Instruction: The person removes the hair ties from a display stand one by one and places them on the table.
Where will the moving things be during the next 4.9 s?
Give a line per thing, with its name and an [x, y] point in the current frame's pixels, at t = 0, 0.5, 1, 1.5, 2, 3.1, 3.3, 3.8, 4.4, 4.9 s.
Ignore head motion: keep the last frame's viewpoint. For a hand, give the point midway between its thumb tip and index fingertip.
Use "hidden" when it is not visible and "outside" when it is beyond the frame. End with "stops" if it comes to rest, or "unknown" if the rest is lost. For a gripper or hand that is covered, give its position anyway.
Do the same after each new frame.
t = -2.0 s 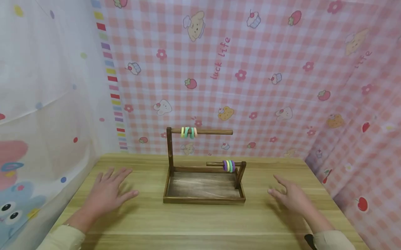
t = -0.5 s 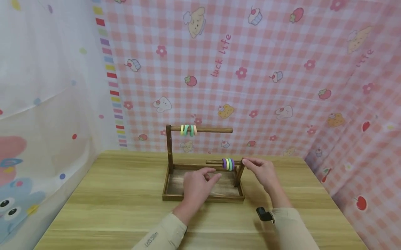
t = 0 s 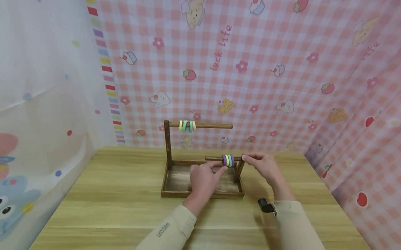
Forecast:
purple hair tie: [224, 160] [224, 160] [224, 159] [224, 160] [220, 160] [212, 159] [209, 159] [206, 159] [201, 162] [199, 175]
left hand: [223, 163] [225, 162] [225, 161] [224, 161] [219, 162] [211, 161] [209, 161] [205, 162] [201, 164] [198, 177]

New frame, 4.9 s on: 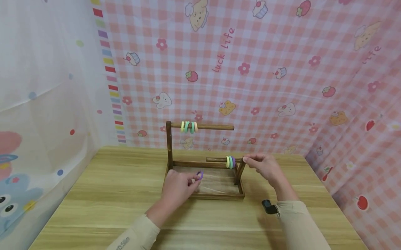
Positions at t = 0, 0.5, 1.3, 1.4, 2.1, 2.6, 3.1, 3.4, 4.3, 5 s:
purple hair tie: [200, 176] [185, 197] [188, 205] [188, 205] stops
left hand: [199, 178] [183, 200] [184, 206] [184, 206] [189, 206] [190, 205] [194, 202] [204, 185] [229, 164] [230, 164]

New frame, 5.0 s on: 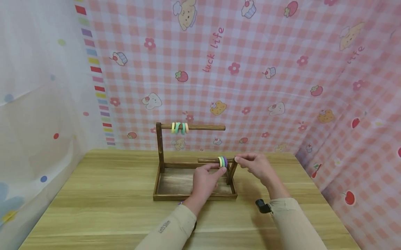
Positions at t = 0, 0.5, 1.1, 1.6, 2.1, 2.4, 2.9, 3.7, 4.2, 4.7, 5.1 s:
yellow hair tie: [221, 162] [218, 161] [206, 161] [202, 161] [190, 158] [183, 169] [175, 204] [173, 207] stops
left hand: [222, 164] [218, 164] [205, 163] [201, 163] [190, 161] [181, 171] [172, 202] [170, 206] stops

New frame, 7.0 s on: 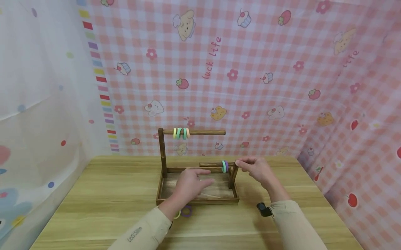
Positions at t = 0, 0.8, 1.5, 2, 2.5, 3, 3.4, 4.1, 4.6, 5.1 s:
mint green hair tie: [224, 167] [224, 167] [225, 166] [221, 166] [217, 166] [213, 165] [211, 165] [205, 165] [200, 165] [188, 165]
left hand: [212, 174] [225, 169] [227, 168] [222, 169] [217, 169] [213, 168] [212, 168] [206, 168] [201, 167] [188, 168]

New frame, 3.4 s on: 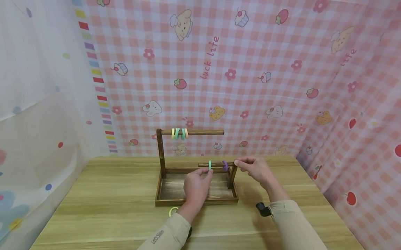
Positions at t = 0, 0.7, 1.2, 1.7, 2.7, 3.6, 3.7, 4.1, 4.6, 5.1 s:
mint green hair tie: [210, 165] [204, 165] [199, 165] [187, 165] [166, 200] [163, 211] stops
left hand: [210, 168] [204, 168] [200, 168] [187, 168] [164, 197] [160, 210] [160, 211] [160, 211] [162, 211] [166, 203]

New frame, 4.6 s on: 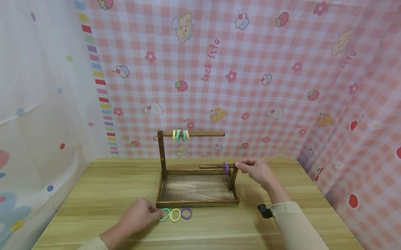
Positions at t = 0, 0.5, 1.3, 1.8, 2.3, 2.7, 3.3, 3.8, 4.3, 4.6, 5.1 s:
purple hair tie: [226, 168] [226, 168] [226, 168] [226, 168] [226, 168] [226, 168] [226, 168] [226, 168] [225, 169] [220, 168] [214, 168]
left hand: [163, 212] [167, 204] [188, 186] [205, 184] [212, 179] [219, 175] [227, 172] [229, 169] [226, 168] [221, 169] [214, 169]

